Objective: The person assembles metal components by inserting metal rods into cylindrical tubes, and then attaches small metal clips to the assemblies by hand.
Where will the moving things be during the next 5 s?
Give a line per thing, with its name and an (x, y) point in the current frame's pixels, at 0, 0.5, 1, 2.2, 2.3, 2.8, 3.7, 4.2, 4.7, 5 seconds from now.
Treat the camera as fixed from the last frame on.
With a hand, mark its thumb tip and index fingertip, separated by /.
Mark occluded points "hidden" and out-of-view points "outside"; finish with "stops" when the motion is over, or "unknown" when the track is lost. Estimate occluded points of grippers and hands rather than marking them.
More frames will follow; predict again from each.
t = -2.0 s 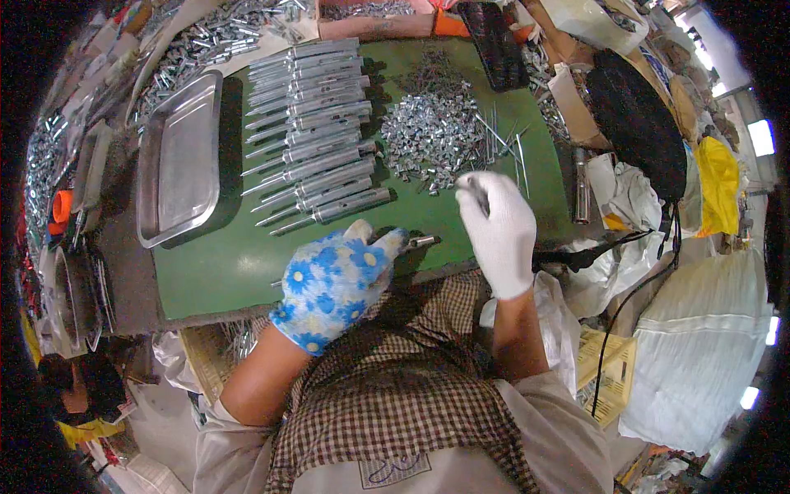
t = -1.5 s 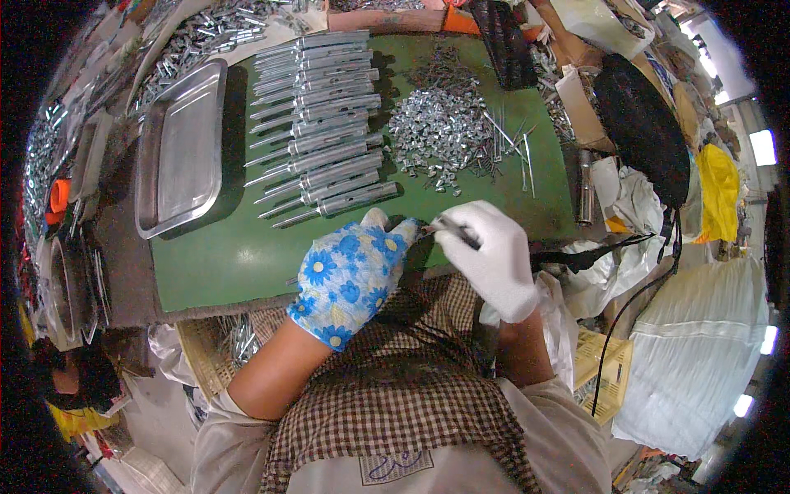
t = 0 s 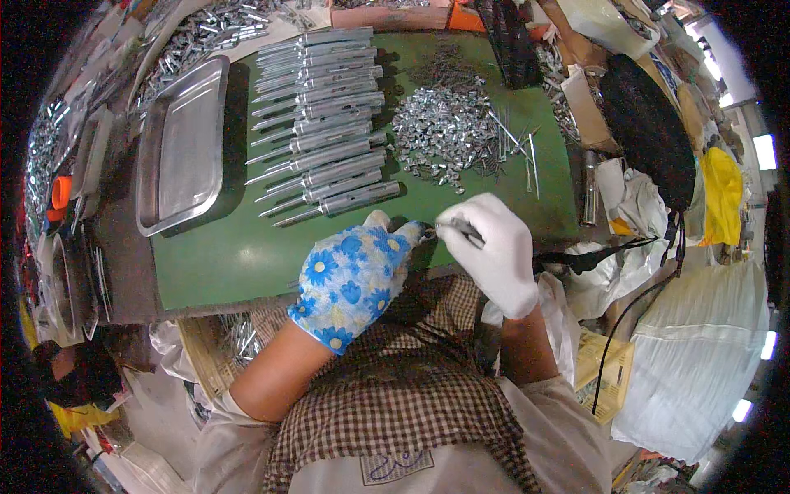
small dark metal punch tool: (467, 231) (467, 235) (448, 239) (490, 206) (489, 202) (486, 217) (456, 228) (469, 224) (456, 229) (552, 196)
silver tube with rod: (373, 251) (373, 253) (372, 255) (327, 287) hidden hidden hidden hidden hidden hidden
silver tube with rod: (347, 201) (347, 201) (347, 201) (347, 201) (347, 201) (352, 211) (381, 254) (389, 245) (390, 245) (500, 162)
left hand: (398, 258)/(408, 230) (397, 254)/(409, 229) (393, 258)/(413, 226) (343, 291)/(334, 266) (277, 330)/(261, 301) (362, 220)/(361, 189) (378, 263)/(403, 223) (383, 257)/(396, 223) (390, 255)/(403, 223) (404, 225)/(395, 182)
right hand: (448, 226)/(450, 219) (447, 234)/(448, 224) (440, 241)/(442, 231) (506, 185)/(477, 212) (482, 195)/(460, 199) (474, 209)/(446, 207) (433, 234)/(437, 236) (447, 220)/(449, 213) (439, 232)/(442, 226) (531, 192)/(524, 196)

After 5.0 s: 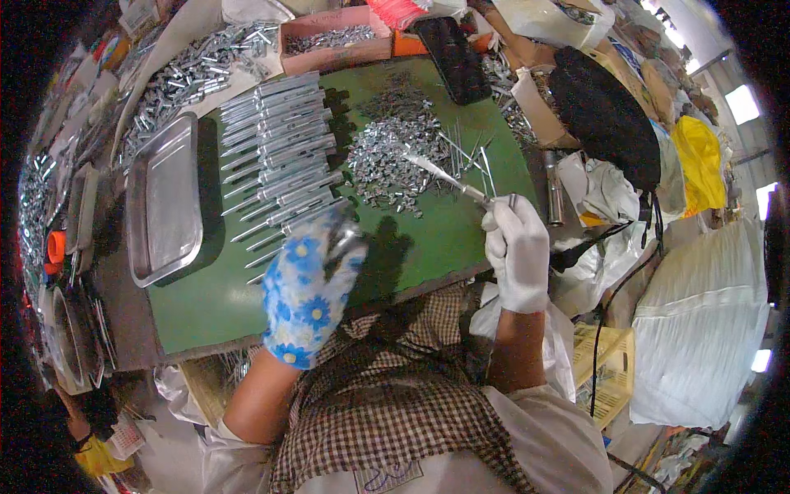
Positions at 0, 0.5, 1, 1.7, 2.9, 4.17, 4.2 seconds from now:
small dark metal punch tool: (511, 205) (476, 212) (496, 179) (526, 202) hidden (335, 345) (333, 347)
silver tube with rod: (454, 182) (455, 159) (456, 177) (462, 192) (459, 198) (236, 363) (259, 351)
left hand: (369, 256)/(355, 217) (453, 200)/(455, 191) (450, 207)/(446, 193) (455, 210)/(449, 197) (460, 213)/(458, 202) (198, 369)/(206, 337) (218, 366)/(227, 332)
right hand: (490, 205)/(484, 210) (463, 214)/(464, 217) (489, 174)/(498, 175) (504, 193)/(508, 185) (520, 163)/(525, 160) (347, 340)/(349, 318) (329, 357)/(336, 334)

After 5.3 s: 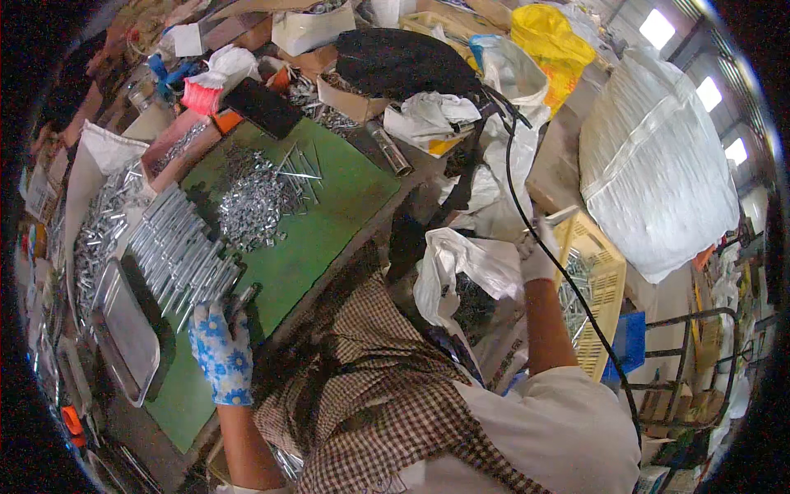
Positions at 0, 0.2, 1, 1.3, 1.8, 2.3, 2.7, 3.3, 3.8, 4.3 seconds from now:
small dark metal punch tool: hidden hidden (299, 266) (309, 256) (316, 250) (287, 208) (304, 263) (315, 221) (324, 244) (310, 267)
silver tube with rod: (231, 320) (240, 322) (265, 313) (267, 310) (269, 304) (274, 301) (274, 305) (279, 307) (277, 308) (275, 313)
left hand: (236, 314)/(219, 301) (247, 318)/(226, 296) (271, 329)/(256, 294) (275, 323)/(267, 286) (275, 315)/(268, 284) (280, 302)/(279, 278) (279, 300)/(279, 277) (284, 306)/(282, 283) (282, 301)/(281, 281) (291, 307)/(285, 280)
right hand: (542, 224)/(539, 226) (569, 234)/(566, 236) (287, 275)/(285, 283) (293, 271)/(294, 270) (301, 260)/(297, 253) (285, 215)/(290, 207) (294, 269)/(291, 258) (303, 232)/(305, 223) (310, 249)/(308, 240) (305, 272)/(298, 265)

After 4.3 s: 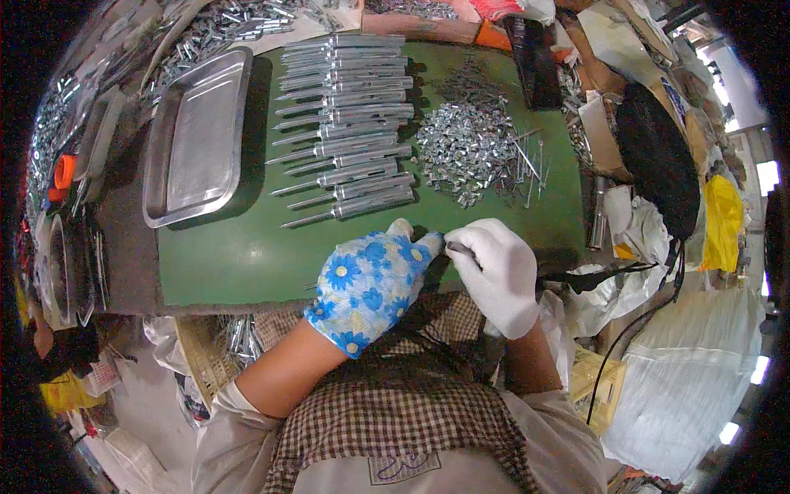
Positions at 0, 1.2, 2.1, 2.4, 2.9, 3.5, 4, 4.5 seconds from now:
small dark metal punch tool: (463, 252) (484, 242) (498, 237) (508, 220) (493, 234) (484, 225) (495, 253) (465, 244)
silver tube with rod: (358, 206) (358, 206) (358, 206) (358, 206) (358, 206) (358, 206) (359, 211) (389, 257)
left hand: (411, 270)/(429, 241) (409, 265)/(416, 242) (428, 258)/(428, 241) (426, 251)/(424, 233) (431, 247)/(427, 241) (244, 322)/(227, 292) (360, 219)/(363, 192) (381, 272)/(404, 230)
right hand: (453, 251)/(454, 239) (490, 215)/(476, 250) (506, 207)/(483, 242) (539, 191)/(502, 228) (504, 199)/(479, 231) (484, 201)/(454, 187) (476, 244)/(456, 232) (449, 245)/(433, 246)

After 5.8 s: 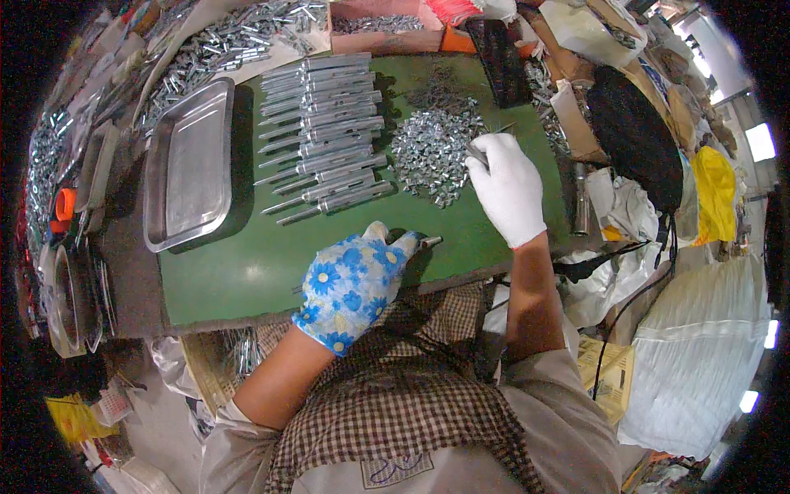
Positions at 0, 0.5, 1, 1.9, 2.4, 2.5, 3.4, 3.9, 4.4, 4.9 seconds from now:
small dark metal punch tool: (478, 156) (451, 224) (453, 232) (451, 232) (456, 230) (456, 229) (452, 231) (476, 165) (459, 223) (449, 252)
left hand: (387, 265)/(403, 241) (399, 268)/(419, 241) (399, 267)/(419, 242) (397, 272)/(416, 248) (401, 270)/(418, 248) (399, 273)/(417, 248) stops
right hand: (471, 159)/(476, 151) (432, 228)/(438, 215) (433, 233)/(442, 225) (436, 238)/(439, 225) (435, 235)/(439, 220) (436, 234)/(439, 219) (434, 234)/(439, 230) (462, 167)/(465, 161) (442, 228)/(446, 220) (440, 252)/(446, 244)

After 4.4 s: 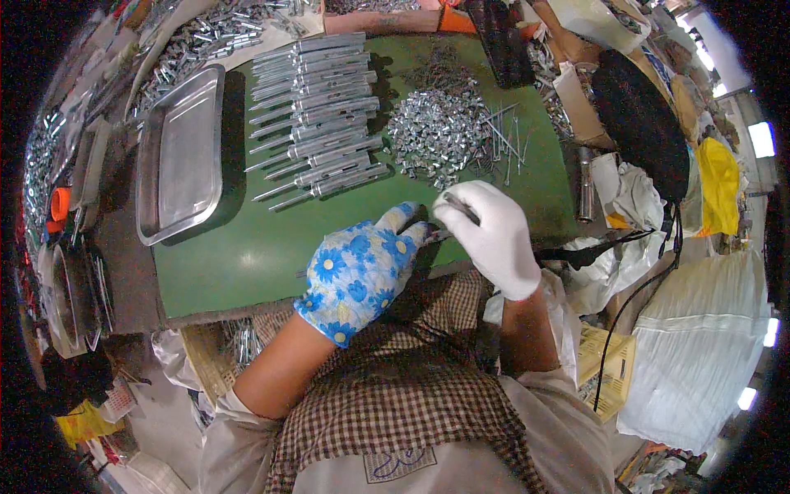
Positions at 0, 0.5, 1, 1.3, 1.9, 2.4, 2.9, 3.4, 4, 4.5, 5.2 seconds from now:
small dark metal punch tool: (462, 207) (451, 238) (460, 192) (475, 231) (462, 235) (497, 203) (502, 204) (468, 209) (428, 214) (410, 232) (418, 217)
silver tube with rod: (388, 251) (378, 254) (387, 252) (385, 252) (385, 256) (384, 255) (389, 250) (269, 336) (211, 367) hidden hidden
silver tube with rod: (338, 186) (338, 186) (338, 186) (338, 186) (338, 186) (338, 186) (338, 186) (338, 186) (338, 186) (338, 186) (347, 206)
left hand: (402, 262)/(418, 230) (403, 264)/(417, 231) (406, 255)/(420, 231) (405, 259)/(417, 229) (404, 255)/(424, 227) (401, 254)/(416, 235) (409, 250)/(409, 233) (284, 339)/(262, 315) (219, 371)/(205, 362) (315, 227)/(311, 193) (347, 212)/(342, 192)
right hand: (444, 213)/(448, 204) (441, 238)/(448, 229) (452, 193)/(463, 183) (460, 226)/(459, 217) (452, 237)/(459, 229) (511, 176)/(485, 217) (524, 177)/(494, 215) (377, 265)/(356, 244) (400, 218)/(390, 217) (382, 234)/(378, 228) (396, 216)/(403, 195)

